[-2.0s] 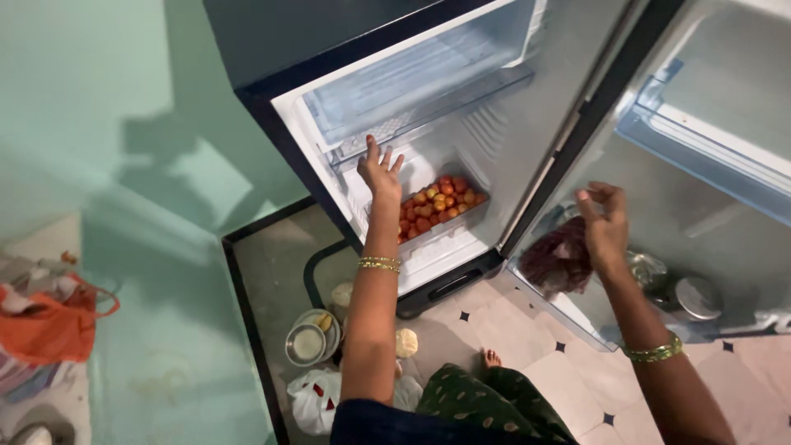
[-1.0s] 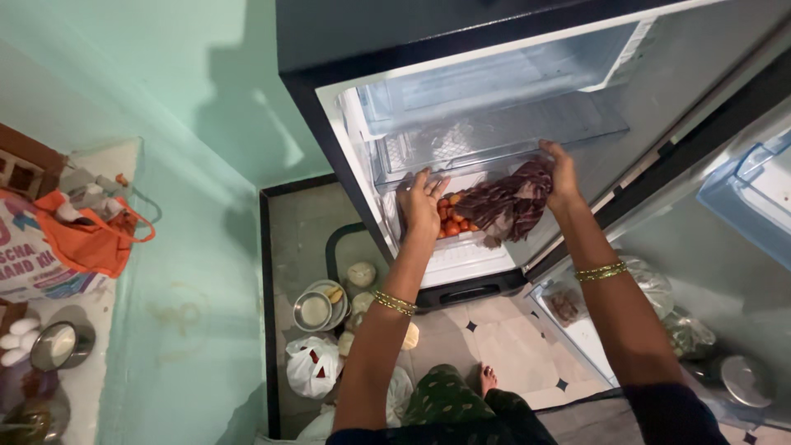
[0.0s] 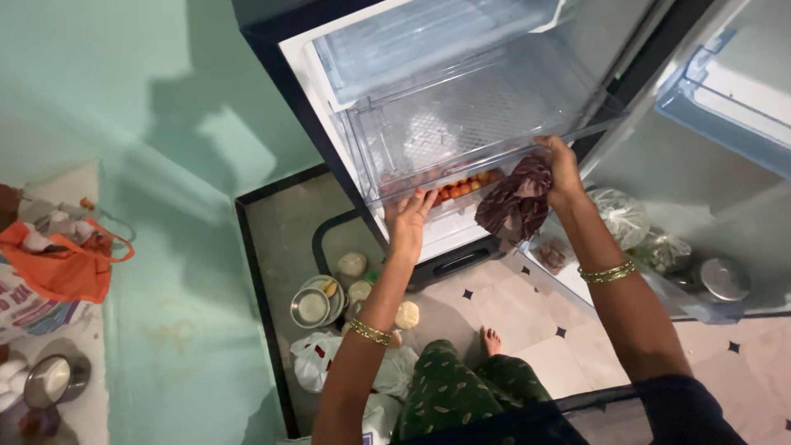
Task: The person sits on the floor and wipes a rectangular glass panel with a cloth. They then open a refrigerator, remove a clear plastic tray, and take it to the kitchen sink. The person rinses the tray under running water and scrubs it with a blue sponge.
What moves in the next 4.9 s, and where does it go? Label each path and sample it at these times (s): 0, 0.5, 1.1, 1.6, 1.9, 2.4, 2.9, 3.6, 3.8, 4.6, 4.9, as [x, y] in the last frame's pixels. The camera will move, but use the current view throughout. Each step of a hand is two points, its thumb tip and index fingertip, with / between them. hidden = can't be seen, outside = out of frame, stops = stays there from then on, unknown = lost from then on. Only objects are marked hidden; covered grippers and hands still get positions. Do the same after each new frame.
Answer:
clear plastic tray: [476, 121] [515, 130] [532, 172] [548, 205] [556, 222] [678, 319] outside outside outside outside outside
maroon cloth: [517, 200] [539, 226] [534, 268] [545, 301] [548, 333] outside outside hidden hidden outside outside
dark blue floral refrigerator door: [692, 173] [692, 173] [692, 173] [692, 173] [692, 173] [692, 173] [692, 173] [692, 173] [692, 173] [692, 173] [752, 144]
left hand: [421, 194]/[405, 175] [364, 214]/[397, 198] [405, 219]/[411, 214] [397, 213]/[414, 222] [406, 212]/[432, 222] [476, 230]/[495, 247] [584, 291]/[594, 318] [681, 360]/[683, 394] [706, 361]/[704, 395] outside outside
right hand: [541, 137]/[522, 145] [586, 172]/[572, 158] [585, 227]/[576, 210] [594, 273]/[587, 247] [601, 309]/[599, 287] outside/[647, 416] outside outside outside outside outside

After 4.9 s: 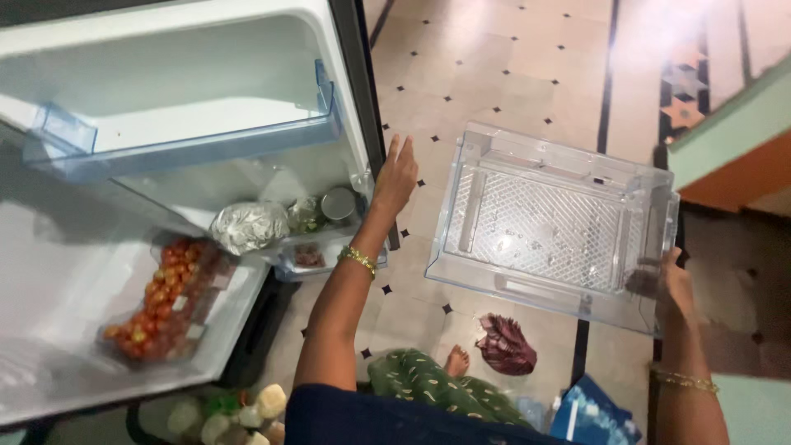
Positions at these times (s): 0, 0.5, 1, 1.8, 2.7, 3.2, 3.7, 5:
clear plastic tray: [550, 229] [553, 204] [462, 220] [374, 331] [360, 338] [420, 305] [601, 280] outside
dark blue floral refrigerator door: [210, 142] [275, 126] [215, 226] outside outside outside outside hidden
left hand: [408, 176]/[409, 161] [418, 174]/[422, 153] [329, 293]/[322, 268] outside outside [258, 370]/[233, 350] [474, 236]/[487, 226] outside
right hand: [678, 245]/[639, 263] [659, 214]/[633, 231] [562, 196]/[538, 217] [452, 261]/[443, 284] [440, 252]/[430, 271] [540, 239]/[513, 256] [781, 287]/[719, 291] unknown

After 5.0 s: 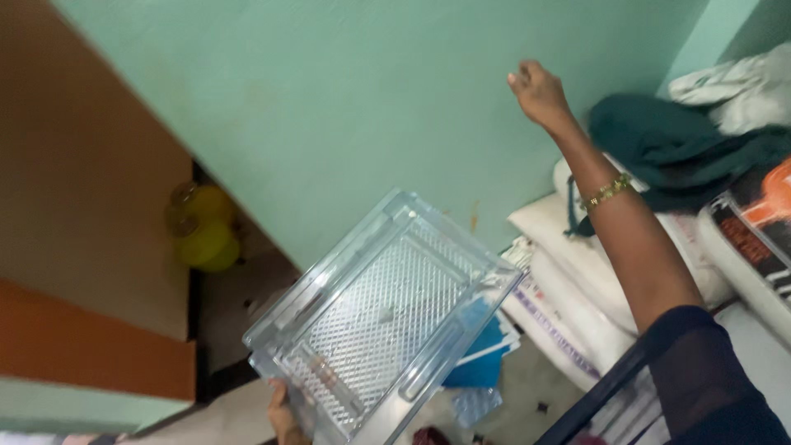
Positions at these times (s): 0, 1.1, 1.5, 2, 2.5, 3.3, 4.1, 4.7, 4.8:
clear plastic tray: [386, 315] [399, 303] [338, 336] [255, 347] [275, 291] [355, 261] [380, 266] [434, 308] [443, 310]
black tap knob: hidden hidden hidden hidden hidden hidden hidden [613, 308] [623, 320]
left hand: [279, 369]/[292, 360] [310, 390]/[319, 369] outside/[274, 431] outside/[187, 435] [172, 381]/[200, 355] [252, 297]/[271, 285] [295, 274]/[308, 262] [359, 289]/[370, 286] [369, 291]/[379, 288]
right hand: [511, 78]/[523, 66] [558, 41]/[567, 28] [407, 251]/[397, 264] [350, 265]/[323, 279] [359, 262]/[355, 266] [441, 271]/[445, 253] [475, 301]/[494, 307] [601, 292]/[620, 296] [615, 313]/[629, 310]

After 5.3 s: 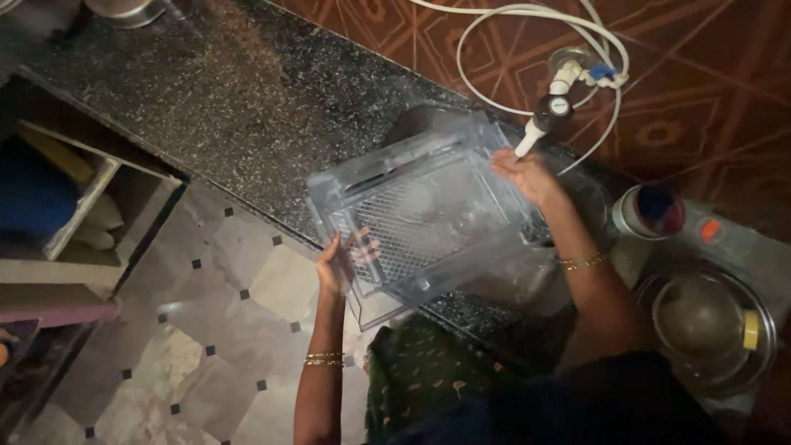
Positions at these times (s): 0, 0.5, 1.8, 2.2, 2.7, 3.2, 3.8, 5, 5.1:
clear plastic tray: [423, 218] [467, 220] [474, 215] [463, 213] [432, 209] [452, 206] [496, 220] [491, 217] [486, 217]
black tap knob: [557, 108] [557, 108] [557, 108] [557, 108] [557, 108] [557, 108] [557, 108] [572, 94] [572, 98]
left hand: [334, 237]/[348, 223] [353, 218]/[375, 208] [465, 165]/[456, 133] [425, 247]/[417, 211] [406, 243]/[423, 227] [438, 216]/[441, 190] [501, 219]/[494, 201] [469, 217]/[485, 192] [457, 219]/[476, 201]
right hand: [508, 154]/[502, 151] [550, 192]/[542, 184] [565, 243]/[555, 238] [552, 236]/[542, 231] [524, 219]/[501, 231] [580, 182]/[569, 186] [540, 176]/[527, 170] [535, 104]/[555, 97] [546, 89]/[563, 89]

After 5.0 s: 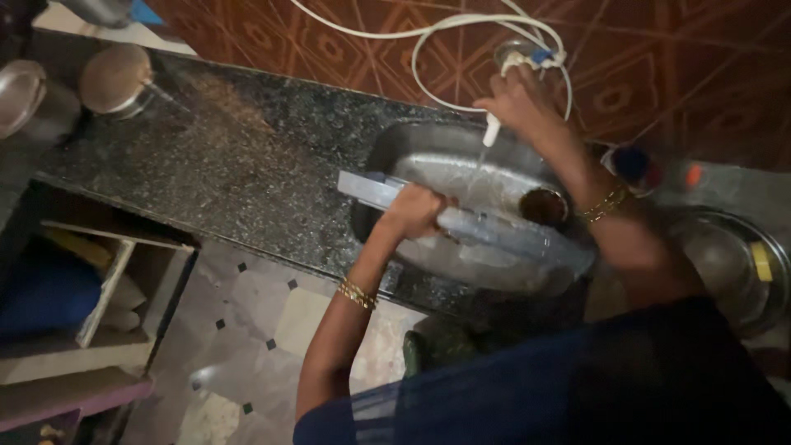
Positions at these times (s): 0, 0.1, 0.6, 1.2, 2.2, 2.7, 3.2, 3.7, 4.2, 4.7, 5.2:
clear plastic tray: [467, 230] [462, 230] [389, 220] [252, 272] [307, 249] [340, 273] [379, 253] [377, 253] [404, 251] [405, 253] [400, 257]
blue sponge: [630, 163] [630, 163] [630, 163] [630, 163] [653, 58] [651, 121] [440, 249] [355, 218] [303, 207] [306, 200] [364, 178]
black tap knob: [509, 94] [509, 99] [571, 159] stops
left hand: [445, 235]/[455, 206] [434, 240]/[448, 217] [361, 257]/[363, 253] [213, 351]/[222, 318] [293, 315]/[285, 293] [330, 339]/[315, 324] [359, 317]/[343, 302] [342, 311]/[335, 290] [343, 295]/[344, 267] [345, 290]/[341, 268] [347, 298]/[340, 272]
right hand: [484, 103]/[502, 90] [492, 85]/[509, 79] [475, 185]/[503, 135] [368, 245]/[363, 245] [648, 69]/[651, 48] [656, 125]/[642, 114] [454, 226]/[433, 217] [379, 220]/[367, 202] [331, 184]/[326, 178] [334, 194]/[329, 192] [386, 186]/[375, 164]

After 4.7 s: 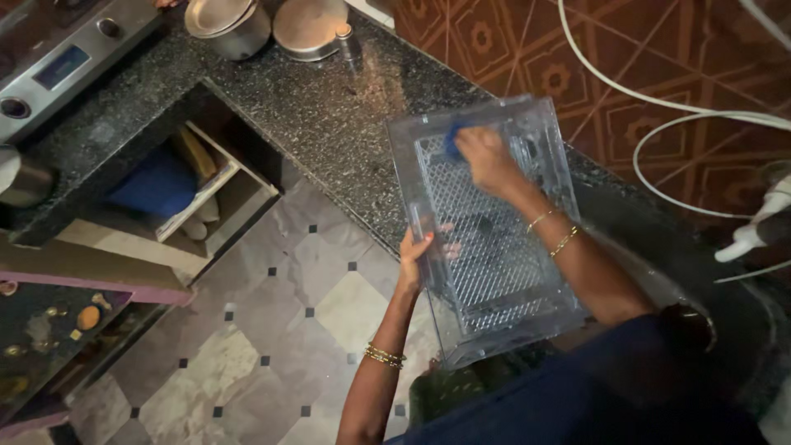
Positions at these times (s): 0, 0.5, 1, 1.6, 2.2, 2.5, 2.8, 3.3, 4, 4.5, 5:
clear plastic tray: [494, 232] [487, 234] [528, 223] [501, 187] [445, 200] [425, 200] [424, 211] [433, 207] [470, 236] [467, 234] [472, 242]
blue sponge: [457, 140] [504, 150] [440, 164] [446, 240] [463, 315] [467, 269] [484, 263] [515, 281] [518, 165] [514, 139] [510, 121]
left hand: [428, 233]/[430, 215] [426, 241]/[426, 218] [439, 234]/[451, 216] [420, 227]/[427, 210] [385, 238]/[388, 226] [368, 238]/[376, 216] [365, 253]/[370, 227] [375, 249]/[381, 221] [394, 250]/[406, 224] [392, 247]/[403, 221] [391, 243]/[405, 219]
right hand: [467, 150]/[461, 147] [505, 170]/[507, 146] [460, 188]/[443, 170] [453, 259]/[444, 244] [476, 327]/[471, 326] [483, 274]/[472, 269] [498, 287]/[486, 278] [525, 279]/[518, 275] [520, 196]/[514, 177] [517, 172]/[509, 148] [495, 150]/[499, 147]

